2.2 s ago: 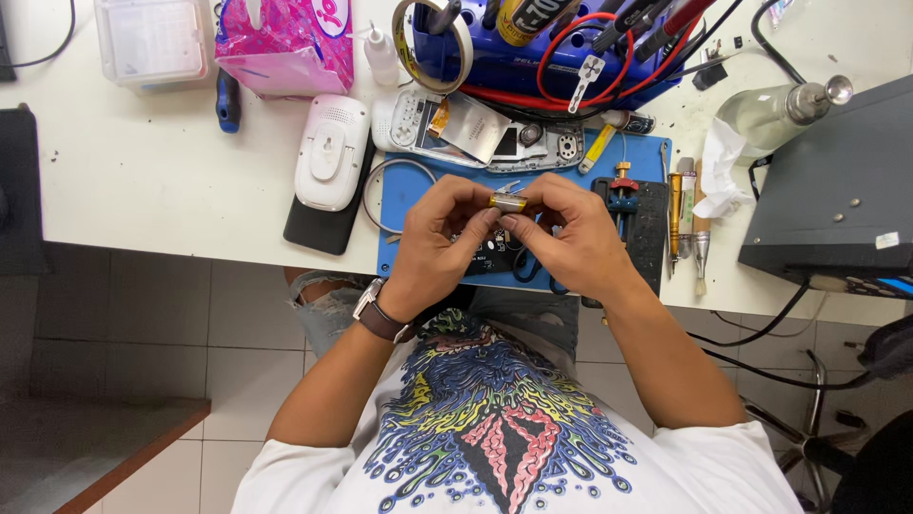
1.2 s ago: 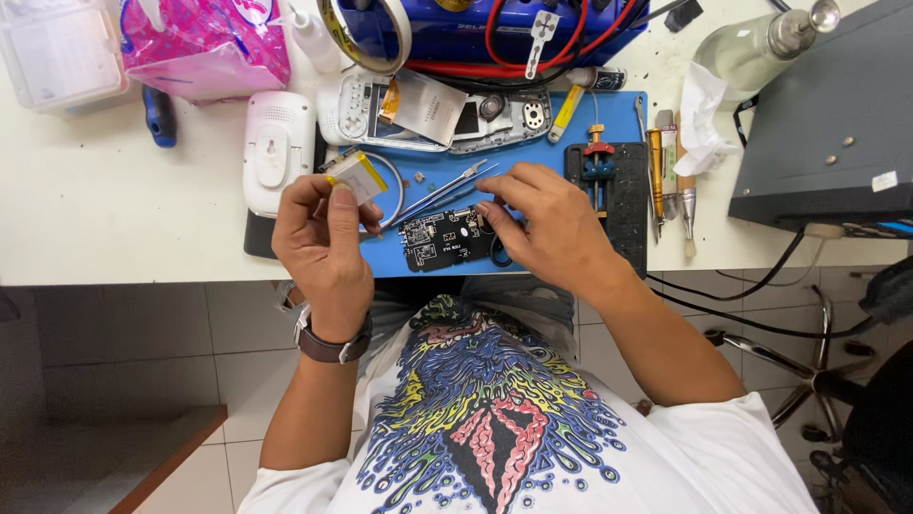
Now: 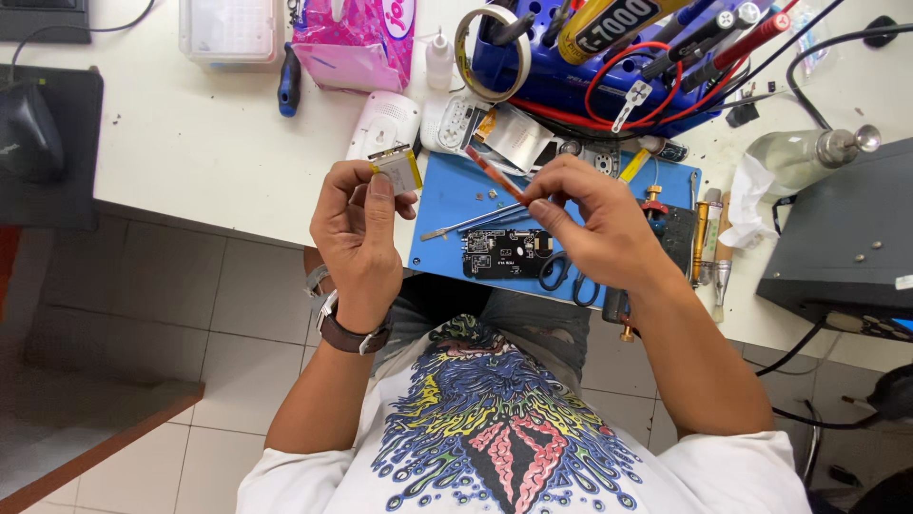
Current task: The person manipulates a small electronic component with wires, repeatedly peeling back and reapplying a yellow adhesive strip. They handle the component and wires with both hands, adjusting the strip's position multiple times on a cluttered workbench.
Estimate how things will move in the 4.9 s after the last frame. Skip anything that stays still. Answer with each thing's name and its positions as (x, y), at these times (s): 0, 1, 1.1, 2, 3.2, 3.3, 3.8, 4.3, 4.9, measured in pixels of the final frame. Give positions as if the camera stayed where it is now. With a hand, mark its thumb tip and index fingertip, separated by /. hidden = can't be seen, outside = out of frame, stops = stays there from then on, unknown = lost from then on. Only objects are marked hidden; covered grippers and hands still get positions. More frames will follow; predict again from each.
small silver battery with yellow edges: (397, 170) (478, 123) (475, 118) (508, 152) (477, 147) (476, 148) (473, 150) (455, 128) (500, 136)
thin roll of amber tape: (499, 178) (504, 218) (500, 213) (521, 209) (515, 199) (516, 199) (517, 199) (497, 197) (505, 221)
left hand: (375, 181)/(385, 173) (458, 131)/(469, 123) (454, 129)/(466, 118) (486, 165)/(489, 151) (455, 162)/(462, 145) (455, 160)/(461, 145) (451, 167)/(456, 146) (434, 138)/(448, 132) (480, 141)/(486, 133)
right hand: (530, 199)/(523, 202) (534, 230)/(518, 239) (528, 244)/(515, 234) (538, 223)/(532, 200) (550, 206)/(555, 198) (549, 205)/(557, 199) (550, 200)/(561, 195) (526, 230)/(529, 203) (512, 246)/(508, 235)

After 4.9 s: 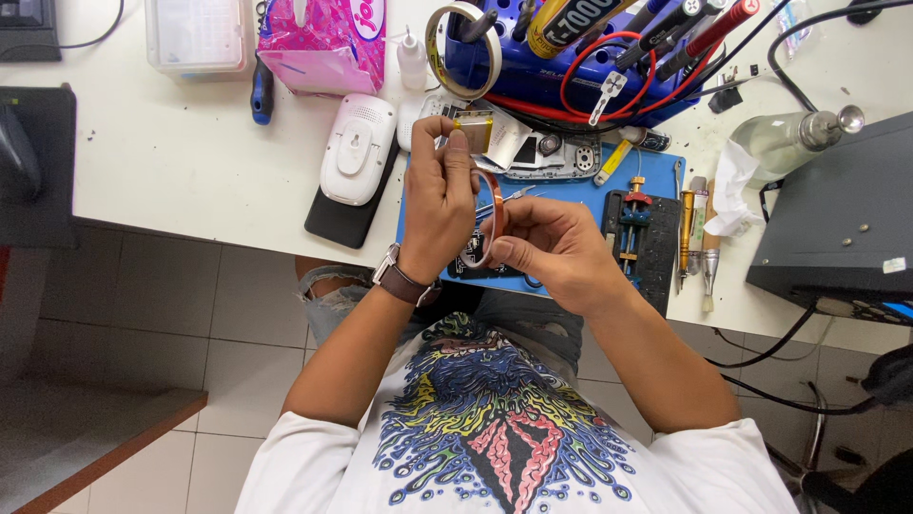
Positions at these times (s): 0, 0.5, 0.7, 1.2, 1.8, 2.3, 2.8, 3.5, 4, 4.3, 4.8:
small silver battery with yellow edges: (472, 133) (463, 128) (475, 134) (468, 130) (421, 125) (448, 169) (465, 168) (480, 167) (491, 159) (476, 155) (475, 152)
thin roll of amber tape: (482, 218) (479, 216) (481, 217) (479, 209) (519, 166) (533, 135) (535, 156) (508, 160) (482, 159) (477, 175) (474, 177)
left hand: (452, 139)/(458, 130) (446, 134)/(457, 125) (455, 138)/(464, 130) (453, 133)/(460, 125) (406, 133)/(414, 129) (425, 160)/(423, 140) (450, 176)/(463, 171) (498, 201)/(503, 174) (484, 177)/(495, 161) (460, 170)/(481, 157) (471, 171)/(476, 152)
right hand: (488, 243)/(484, 233) (471, 239)/(461, 236) (498, 207)/(480, 221) (501, 209)/(477, 204) (570, 163)/(550, 156) (559, 167)/(539, 151) (539, 170)/(523, 151) (513, 184)/(506, 163) (493, 216)/(491, 195) (493, 206)/(482, 202) (490, 197)/(480, 205)

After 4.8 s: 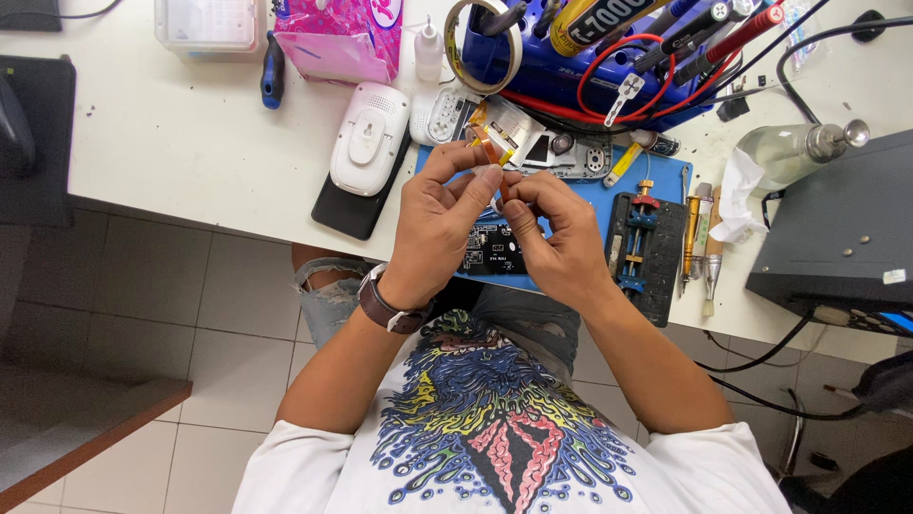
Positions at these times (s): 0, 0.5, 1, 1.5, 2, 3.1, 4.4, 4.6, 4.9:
small silver battery with yellow edges: (495, 148) (489, 147) (486, 148) (478, 148) (489, 152) (479, 149) (475, 145) stops
thin roll of amber tape: (494, 174) (485, 177) (484, 180) (479, 176) (488, 178) (479, 169) (484, 162) (493, 151) (493, 152)
left hand: (491, 168)/(496, 149) (480, 153)/(490, 154) (481, 158)/(483, 151) (467, 147)/(482, 140) (483, 159)/(487, 160) (473, 156)/(479, 153) (460, 142)/(475, 143) (472, 159)/(477, 145) (478, 174)/(481, 151)
right hand: (509, 195)/(498, 203) (493, 212)/(487, 213) (492, 199)/(491, 199) (491, 203)/(488, 211) (492, 200)/(514, 179) (492, 192)/(492, 199) (498, 195)/(485, 185) (507, 187)/(501, 169) (513, 178)/(523, 141)

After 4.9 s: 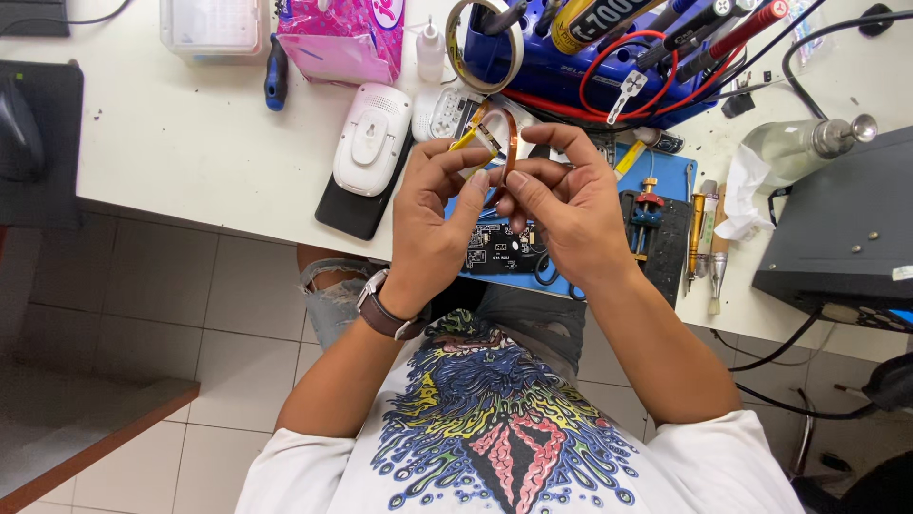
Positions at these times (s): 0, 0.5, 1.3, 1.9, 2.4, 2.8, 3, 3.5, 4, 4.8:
small silver battery with yellow edges: (475, 137) (473, 143) (471, 150) (474, 153) (510, 153) (565, 171) (574, 172) (565, 156) (581, 171) (593, 172)
thin roll of amber tape: (494, 151) (501, 177) (485, 195) (496, 190) (552, 188) (589, 180) (598, 176) (597, 180) (600, 190) (616, 192)
left hand: (479, 174)/(482, 150) (483, 193)/(483, 153) (474, 204)/(480, 155) (470, 210)/(477, 153) (519, 191)/(524, 157) (562, 194)/(575, 182) (570, 188)/(583, 183) (559, 174)/(569, 168) (587, 201)/(591, 191) (596, 204)/(608, 187)
right hand: (514, 177)/(524, 140) (519, 168)/(515, 133) (507, 188)/(504, 174) (532, 170)/(525, 163) (598, 192)/(593, 186) (617, 198)/(624, 176) (615, 201)/(627, 174) (619, 196)/(621, 183) (626, 185)/(622, 176) (635, 183)/(647, 151)

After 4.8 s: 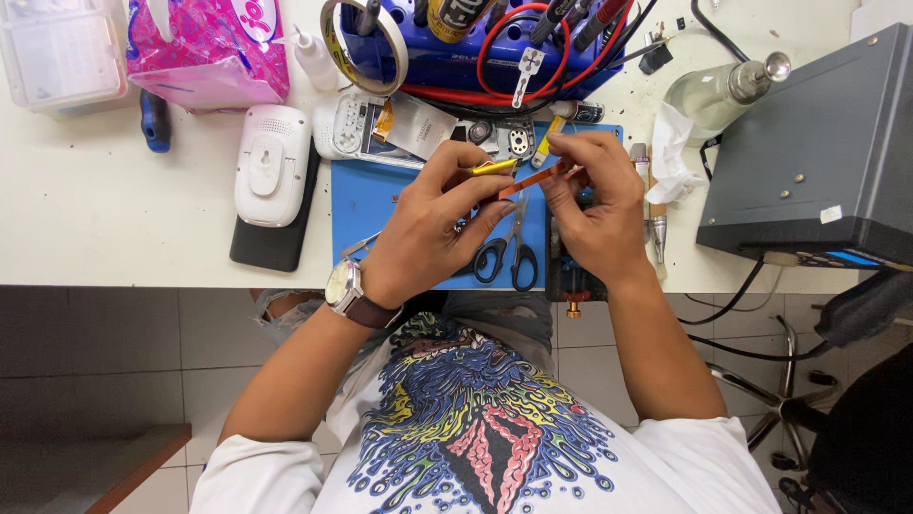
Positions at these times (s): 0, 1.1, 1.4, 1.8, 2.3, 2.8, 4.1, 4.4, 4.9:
small silver battery with yellow edges: (495, 167) (449, 185) (461, 185) (442, 191) (433, 202) (431, 201) (427, 184) stops
thin roll of amber tape: (526, 181) (498, 188) (485, 199) (478, 191) (467, 196) (464, 213) (461, 207) stops
left hand: (505, 199)/(513, 180) (463, 215)/(464, 199) (463, 208)/(475, 200) (443, 213)/(459, 210) (433, 228)/(448, 225) (434, 238)/(449, 222) (441, 207)/(447, 197) stops
right hand: (548, 167)/(553, 132) (533, 179)/(539, 150) (511, 189)/(477, 186) (505, 187)/(503, 168) (495, 193)/(497, 161) (498, 180)/(492, 169) (479, 203)/(478, 199) (480, 204)/(479, 198) (469, 197)/(481, 196)

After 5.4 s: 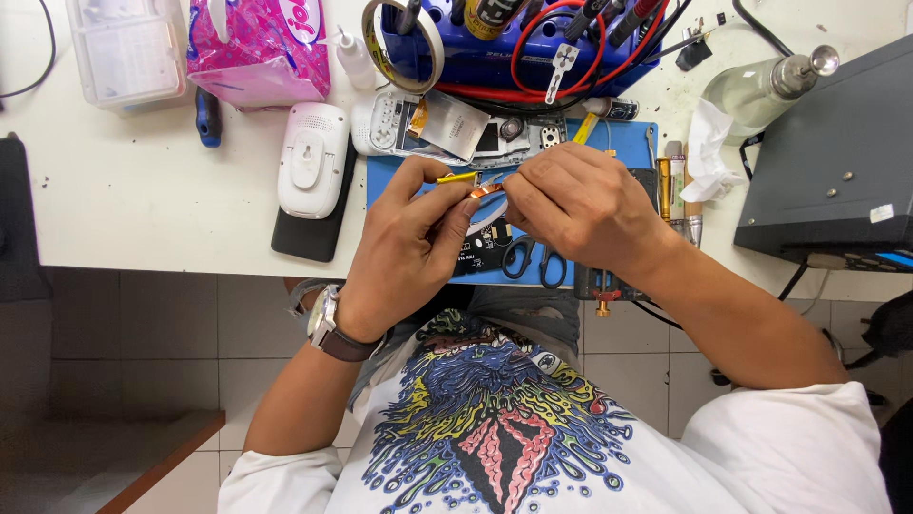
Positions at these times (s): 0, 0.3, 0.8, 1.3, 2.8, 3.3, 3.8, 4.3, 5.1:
small silver battery with yellow edges: (458, 178) (457, 167) (454, 158) (458, 162) (460, 177) (465, 180) (463, 184) stops
thin roll of amber tape: (482, 206) (484, 193) (488, 185) (480, 196) (518, 208) (514, 208) (510, 209) (505, 210) (503, 216)
left hand: (469, 196)/(479, 194) (454, 187)/(466, 185) (461, 203)/(466, 167) (473, 202)/(474, 174) (468, 204)/(469, 194) (471, 205)/(474, 201) (467, 207)/(470, 205) (463, 205)/(467, 209) (473, 208)/(478, 206)
right hand: (501, 185)/(510, 187) (538, 163)/(535, 150) (525, 180)/(516, 176) (521, 182)/(509, 178) (550, 165)/(530, 168) (540, 168)/(522, 171) (535, 173)/(517, 174) (531, 176)/(511, 178) (529, 181)/(509, 185)

